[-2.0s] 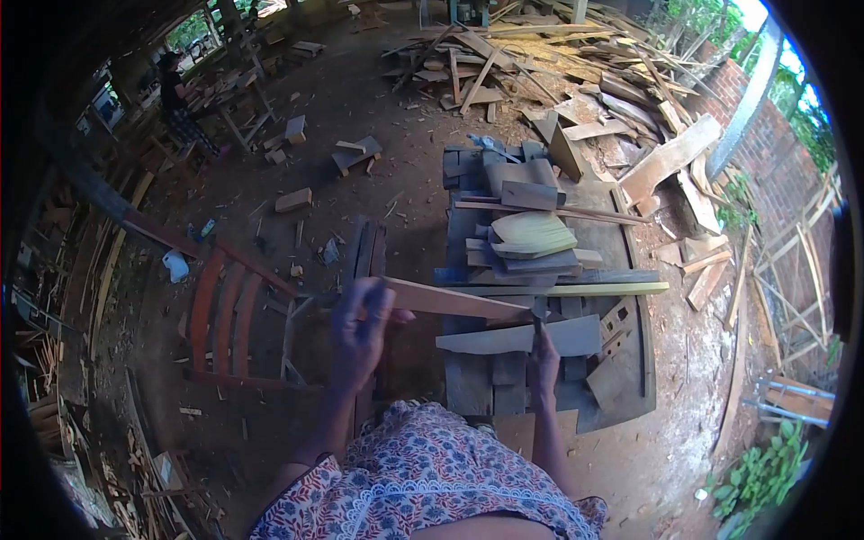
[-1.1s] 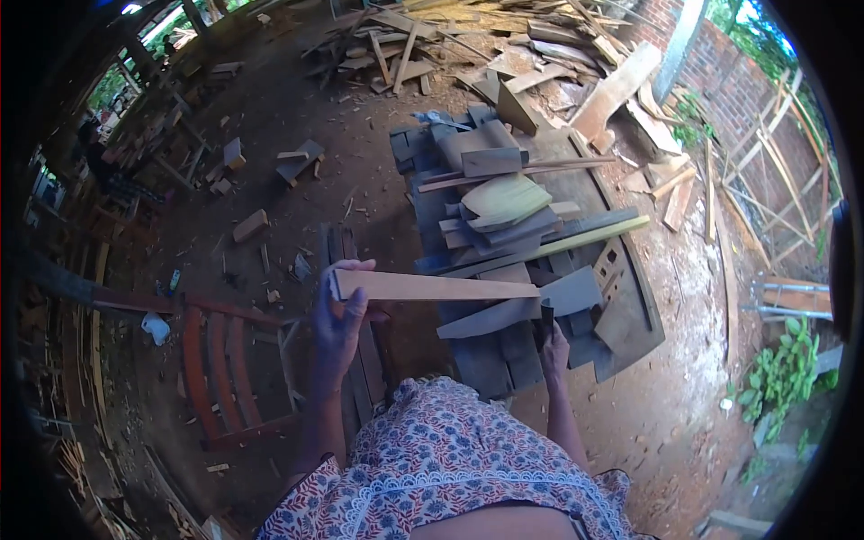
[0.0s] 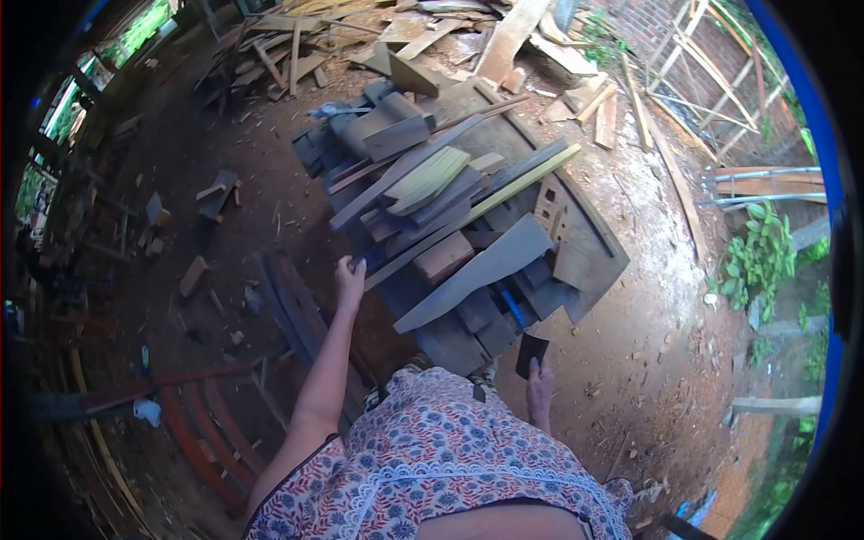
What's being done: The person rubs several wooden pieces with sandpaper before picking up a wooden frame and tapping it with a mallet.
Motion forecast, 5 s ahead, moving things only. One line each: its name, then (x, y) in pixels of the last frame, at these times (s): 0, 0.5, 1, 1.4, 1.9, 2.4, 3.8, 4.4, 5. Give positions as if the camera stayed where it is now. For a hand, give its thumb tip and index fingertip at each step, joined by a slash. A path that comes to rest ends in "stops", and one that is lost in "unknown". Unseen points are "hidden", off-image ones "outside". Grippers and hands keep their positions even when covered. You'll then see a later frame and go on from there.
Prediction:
long yellowish wooden strip: (473, 215) (474, 212) (489, 211) (507, 208) (474, 203) (487, 192) (703, 154) (654, 170) (656, 146)
dark sandpaper sheet: (532, 356) (525, 336) (519, 332) (517, 333) (530, 325) (402, 223) (554, 166) (560, 116) (564, 164)
left hand: (366, 260)/(345, 253) (381, 290)/(371, 283) (387, 289)/(377, 282) (418, 275)/(408, 265) (270, 252)/(282, 262) (283, 264)/(297, 267) (538, 218)/(548, 259) (463, 244)/(491, 209) (470, 197)/(502, 209)
right hand: (535, 359)/(533, 353) (529, 339)/(527, 332) (524, 339)/(523, 330) (522, 339)/(520, 329) (535, 327)/(534, 317) (437, 257)/(412, 239) (567, 193)/(555, 176) (574, 144)/(560, 124) (563, 178)/(555, 170)

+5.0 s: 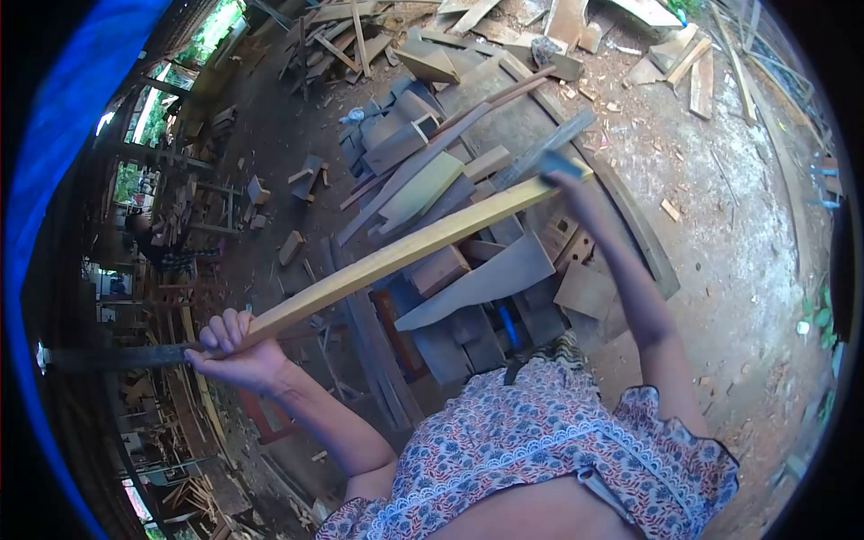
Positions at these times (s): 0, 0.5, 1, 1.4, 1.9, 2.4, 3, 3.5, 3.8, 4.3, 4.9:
long yellowish wooden strip: (412, 247) (366, 285) (392, 262) (416, 274) (388, 223) (396, 173) (386, 178) stops
pale plank with a wavy edge: (479, 283) (479, 283) (479, 283) (479, 283) (479, 283) (479, 283) (479, 283) (473, 288) (456, 295) (428, 330) (334, 415)
dark sandpaper sheet: (560, 169) (364, 220) (566, 160) (576, 242) (506, 249) (561, 309) (530, 316) (557, 329) (571, 318) (557, 309) (524, 346)
left hand: (181, 352)/(215, 344) (172, 381)/(204, 375) (187, 359)/(221, 358) (287, 350)/(311, 338) (272, 330)/(286, 322) (292, 254)/(305, 244) (337, 268)/(356, 269) (400, 320)/(406, 325) (378, 328)/(384, 326) (379, 361)/(369, 345) (305, 415)/(290, 402)
right hand: (555, 188)/(548, 178) (421, 257)/(384, 235) (563, 182)/(557, 173) (578, 244)/(568, 245) (510, 253)/(508, 245) (561, 314)/(562, 302) (533, 321)/(530, 316) (561, 331)/(557, 324) (573, 318)/(569, 312) (558, 311)/(553, 307) (522, 357)/(521, 343)

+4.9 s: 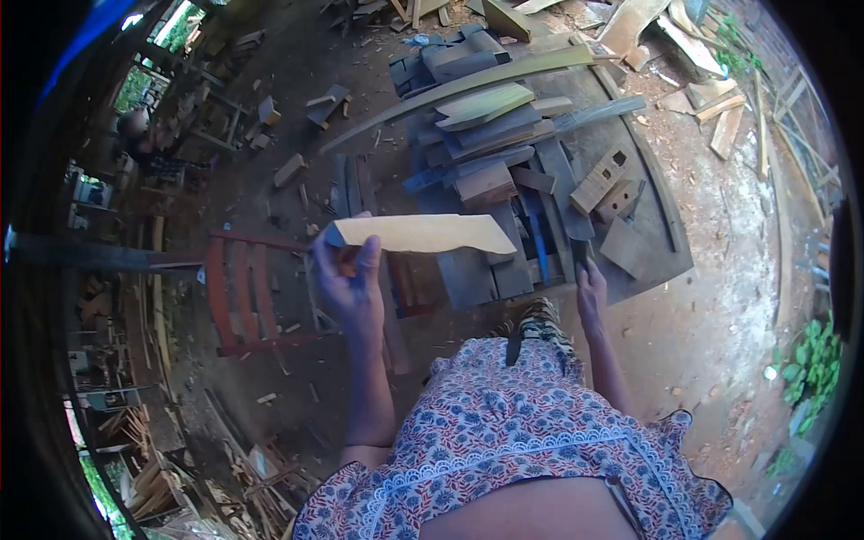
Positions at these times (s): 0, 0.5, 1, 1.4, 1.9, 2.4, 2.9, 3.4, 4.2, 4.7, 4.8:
pale plank with a wavy edge: (425, 232) (444, 246) (425, 268) (412, 272) (455, 265) (410, 288) (441, 274) (400, 285) (445, 132) (486, 96) (484, 96)
dark sandpaper sheet: (582, 255) (515, 256) (490, 235) (505, 250) (406, 254) (521, 262) (395, 265) (378, 270) (611, 272) (655, 254) (648, 246)
left hand: (370, 236)/(346, 220) (381, 258)/(359, 243) (354, 289)/(336, 270) (311, 277)/(310, 261) (352, 285)/(347, 253) (287, 296)/(306, 278) (309, 279)/(333, 273) (295, 309)/(312, 303) (290, 182)/(297, 176) (376, 131)/(389, 134) (395, 145)/(402, 155)
right hand: (580, 265)/(578, 253) (513, 280)/(505, 263) (489, 259)/(478, 243) (510, 263)/(508, 252) (446, 290)/(422, 263) (526, 279)/(522, 265) (432, 301)/(408, 273) (416, 298)/(393, 276) (615, 278)/(613, 268) (660, 258)/(656, 249) (654, 252)/(650, 243)

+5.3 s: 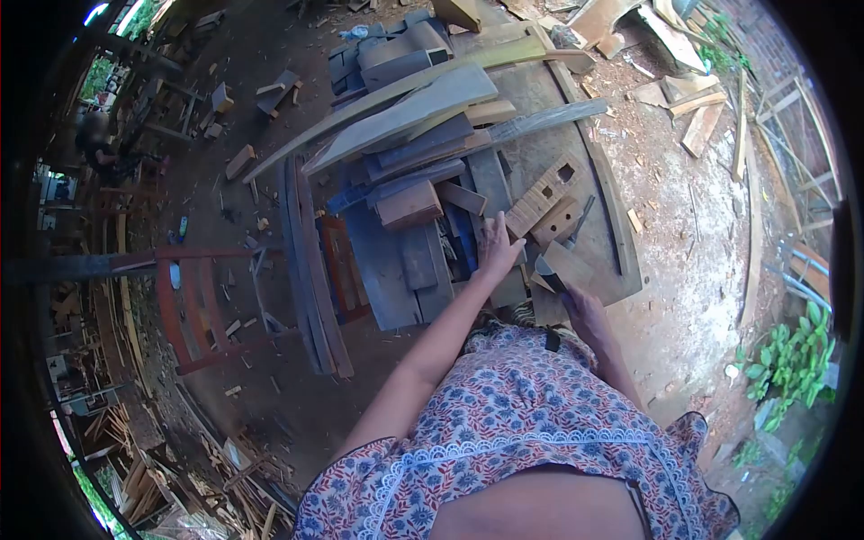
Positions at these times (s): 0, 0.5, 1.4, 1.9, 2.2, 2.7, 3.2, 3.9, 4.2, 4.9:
thick reddish-brown wooden block: (408, 205) (408, 205) (443, 237) (467, 257) (469, 255) (423, 251) (428, 262) (432, 222) (395, 92) (382, 75)
dark sandpaper sheet: (549, 277) (572, 282) (475, 260) (497, 196) (485, 235) (487, 291) (449, 298) (508, 280) (585, 259) (605, 246)
left hand: (519, 239)/(498, 214) (414, 211)/(429, 224) (425, 255)/(450, 240) (443, 266)/(468, 256) (444, 257)/(467, 250) (409, 258)/(436, 244) (410, 298)/(445, 276) (399, 215)/(424, 204) (372, 90)/(388, 93) (427, 175)/(432, 182)
right hand: (564, 297)/(562, 285) (580, 291)/(577, 280) (488, 292)/(460, 277) (500, 212)/(488, 198) (492, 241)/(481, 231) (500, 303)/(484, 286) (471, 326)/(442, 313) (531, 302)/(511, 289) (596, 288)/(591, 270) (607, 266)/(601, 251)

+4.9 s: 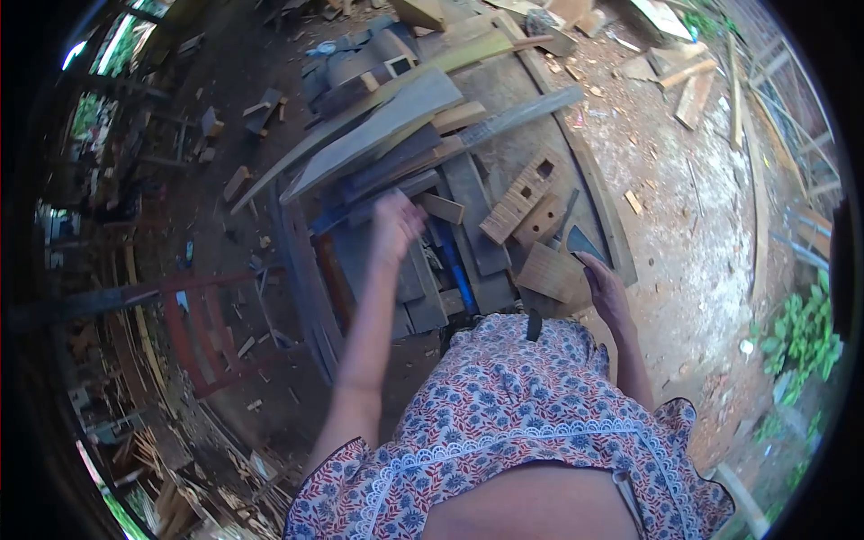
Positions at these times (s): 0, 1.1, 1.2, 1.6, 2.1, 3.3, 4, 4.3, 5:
short dark wooden batten: (408, 189) (408, 189) (408, 189) (408, 189) (408, 189) (408, 189) (409, 206) (429, 250) (419, 287)
dark sandpaper sheet: (583, 248) (479, 244) (435, 249) (302, 293) (438, 276) (498, 255) (523, 256) (493, 246) (383, 335)
left hand: (395, 194)/(402, 199) (190, 525)/outside (189, 530)/outside outside outside (414, 288)/(400, 278) (388, 238)/(374, 228) (419, 272)/(419, 273) (373, 335)/(400, 335)
right hand: (587, 270)/(580, 254) (505, 262)/(493, 249) (469, 267)/(451, 254) (350, 303)/(317, 305) (475, 293)/(455, 284) (518, 276)/(508, 263) (543, 281)/(536, 268) (512, 271)/(502, 258) (409, 355)/(385, 347)

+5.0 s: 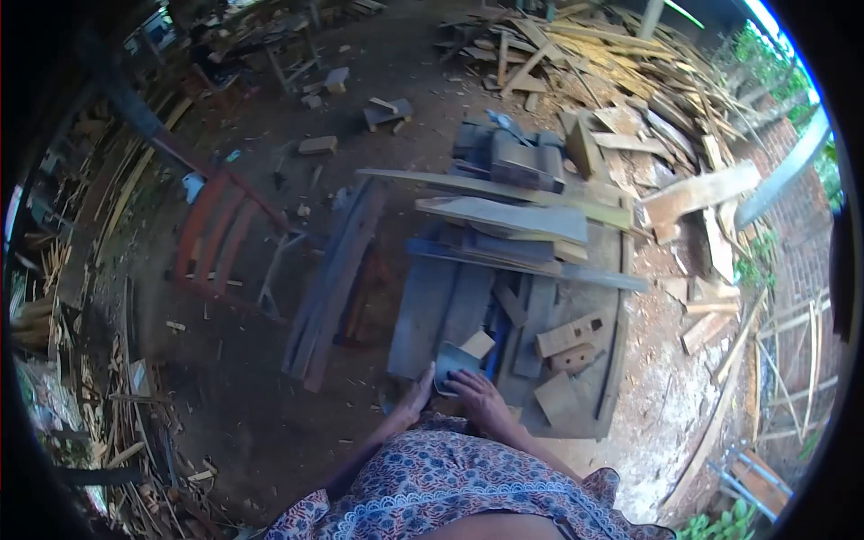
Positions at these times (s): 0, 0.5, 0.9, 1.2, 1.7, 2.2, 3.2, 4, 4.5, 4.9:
short dark wooden batten: (471, 351) (338, 353) (378, 329) (400, 318) (426, 317) (417, 296) (441, 257) (537, 198) (521, 196) (521, 196)
dark sandpaper sheet: (455, 369) (431, 350) (418, 338) (415, 313) (457, 300) (430, 296) (433, 302) (470, 408) (587, 317) (575, 308)
left hand: (431, 364)/(444, 377) (334, 364)/(357, 370) (375, 335)/(391, 331) (387, 310)/(407, 309) (420, 307)/(437, 307) (405, 268)/(430, 295) (438, 221)/(457, 238) (535, 214)/(542, 203) (430, 347)/(433, 343) (428, 330)/(429, 326)
right hand: (464, 396)/(451, 379) (425, 351)/(423, 341) (394, 348)/(397, 330) (410, 339)/(399, 316) (442, 342)/(438, 310) (428, 325)/(419, 299) (422, 300)/(431, 292) (478, 411)/(481, 404) (599, 324)/(599, 320) (605, 353)/(609, 356)

